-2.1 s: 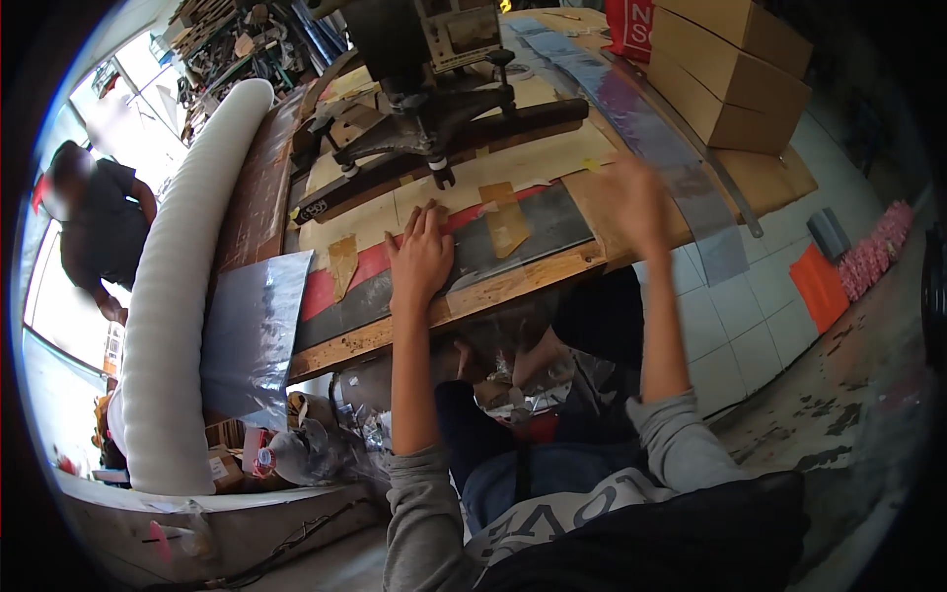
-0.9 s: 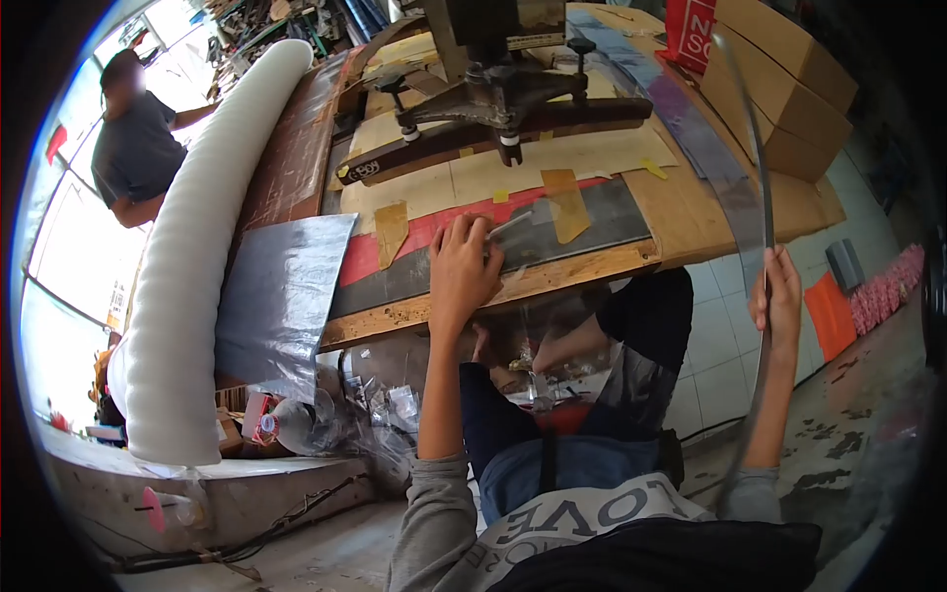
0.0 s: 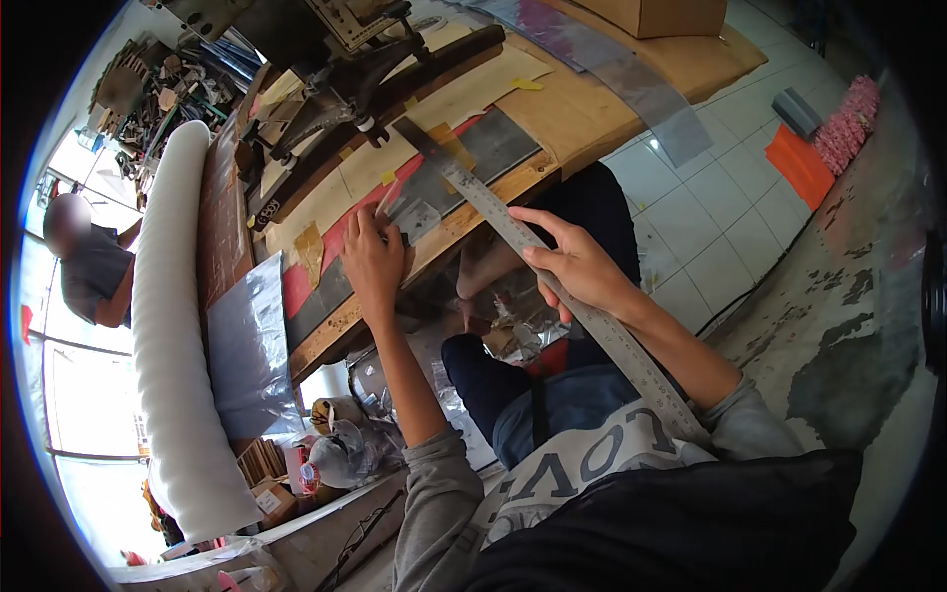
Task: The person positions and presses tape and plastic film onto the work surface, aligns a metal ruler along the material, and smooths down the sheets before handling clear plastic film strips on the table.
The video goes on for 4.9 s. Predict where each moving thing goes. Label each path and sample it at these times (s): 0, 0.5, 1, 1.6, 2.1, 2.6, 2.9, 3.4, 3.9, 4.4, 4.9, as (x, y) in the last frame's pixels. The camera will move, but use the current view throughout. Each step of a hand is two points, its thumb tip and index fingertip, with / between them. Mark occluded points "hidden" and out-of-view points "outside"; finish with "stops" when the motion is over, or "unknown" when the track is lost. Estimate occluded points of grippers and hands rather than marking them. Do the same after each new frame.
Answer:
long metal ruler: (545, 263) (515, 239) (481, 212) (468, 196) stops

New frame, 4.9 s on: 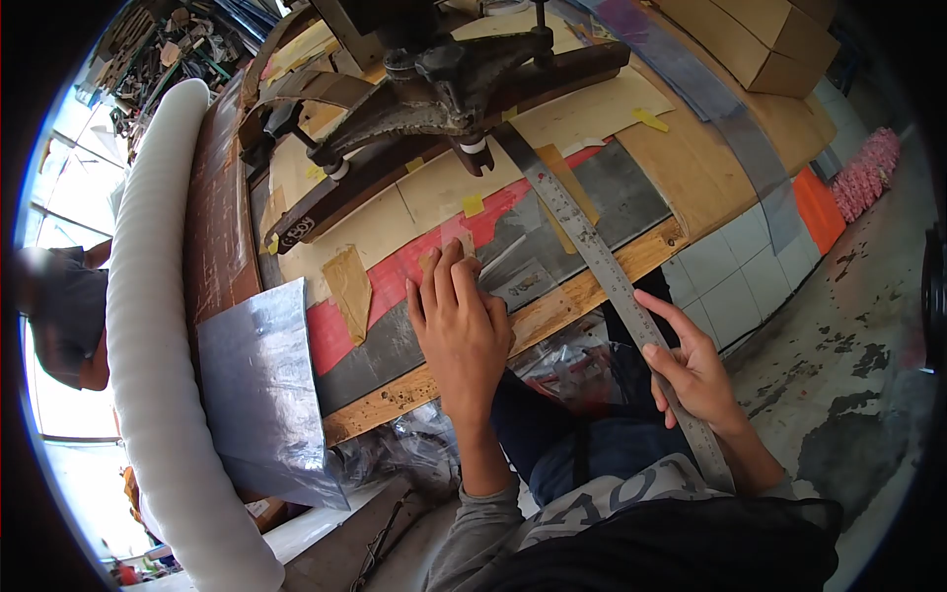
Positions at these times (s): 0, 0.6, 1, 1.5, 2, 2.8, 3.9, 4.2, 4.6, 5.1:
long metal ruler: (617, 286) (617, 285) (618, 285) (618, 286) (618, 286) (620, 291) (657, 348) (653, 345) (652, 344) (638, 322)

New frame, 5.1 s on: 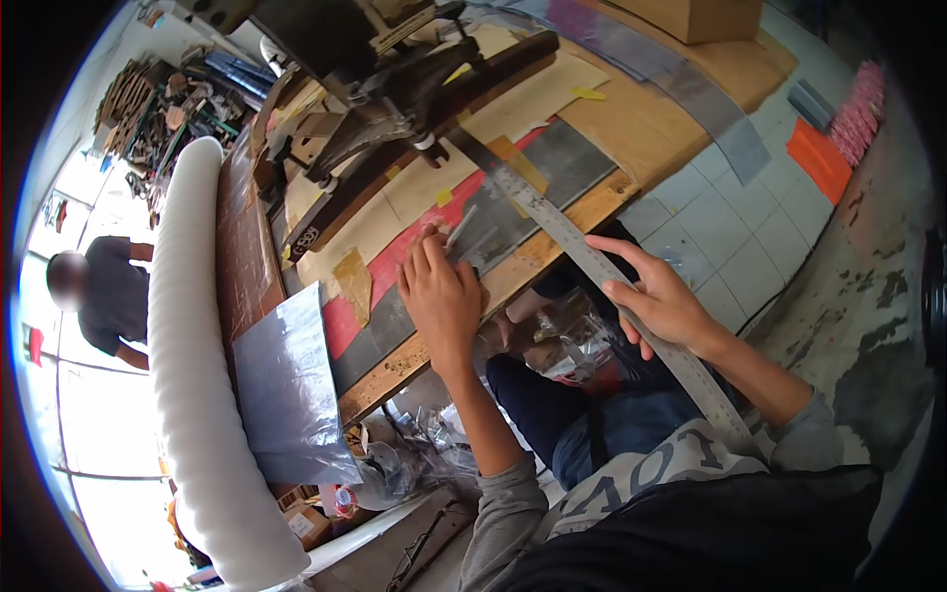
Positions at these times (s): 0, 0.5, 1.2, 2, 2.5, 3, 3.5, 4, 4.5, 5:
long metal ruler: (592, 262) (572, 247) (572, 245) (571, 244) (571, 245) (570, 245) (570, 245) (570, 245) (570, 245) (590, 239)

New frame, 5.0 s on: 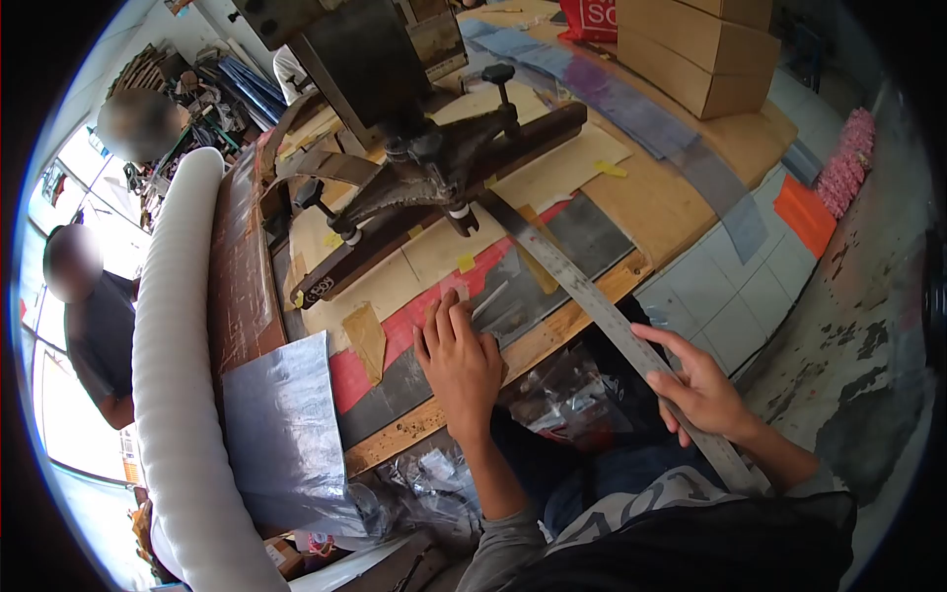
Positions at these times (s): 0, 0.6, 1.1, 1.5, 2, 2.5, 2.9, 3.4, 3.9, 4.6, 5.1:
long metal ruler: (613, 321) (681, 112) (683, 131) stops
left hand: (475, 335)/(464, 307) (516, 342)/(482, 297) (518, 325)/(481, 278) (506, 307)/(469, 261) (502, 299)/(463, 259) (502, 299)/(458, 264) (499, 298)/(456, 265) stops
right hand: (653, 378)/(638, 332) (670, 108)/(653, 91) (577, 301)/(555, 259) (536, 338)/(518, 282) (524, 313)/(510, 268) stops

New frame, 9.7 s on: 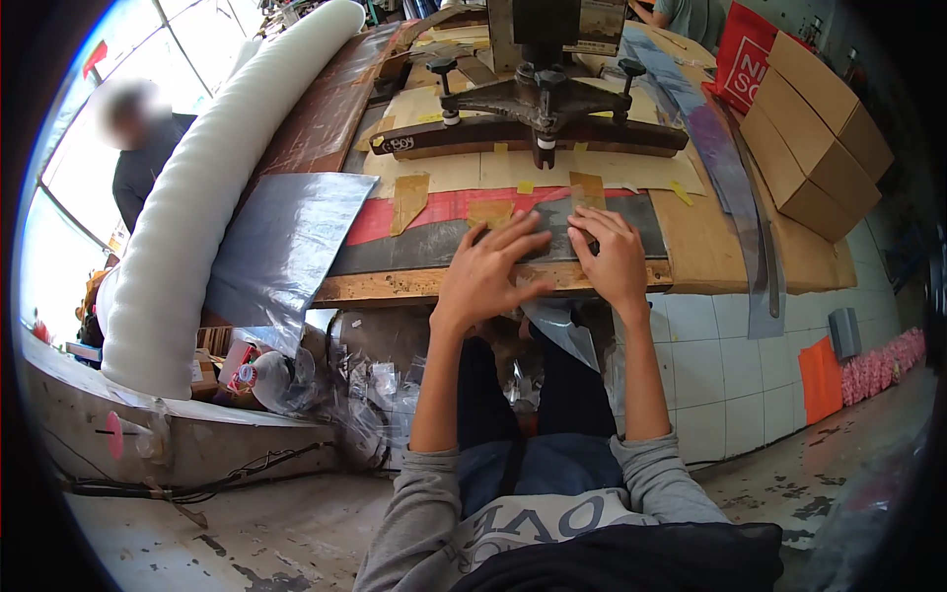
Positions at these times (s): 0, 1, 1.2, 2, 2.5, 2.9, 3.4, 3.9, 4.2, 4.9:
small stack of clear plastic pieces: (545, 237) (538, 242) (546, 264) (553, 297) (555, 291) (546, 262) hidden hidden hidden hidden
long clear plastic film strip: (559, 311) (604, 282) (607, 281) (612, 282) (613, 272) (608, 283) (606, 283) (604, 278) (596, 283) (596, 283)
left hand: (542, 283)/(545, 237) (525, 262)/(539, 237) (525, 281)/(544, 257) (525, 313)/(547, 288) (534, 311)/(551, 282) (545, 285)/(548, 248) (547, 274)/(545, 240) (527, 263)/(535, 233) (521, 260)/(534, 228) (520, 254)/(534, 220)
right hand: (573, 232)/(574, 220) (579, 172)/(579, 166) (578, 175)/(580, 170) (577, 184)/(573, 163) (579, 216)/(579, 196) (558, 195)/(561, 169) (554, 194)/(561, 170) (562, 221)/(571, 192) stops

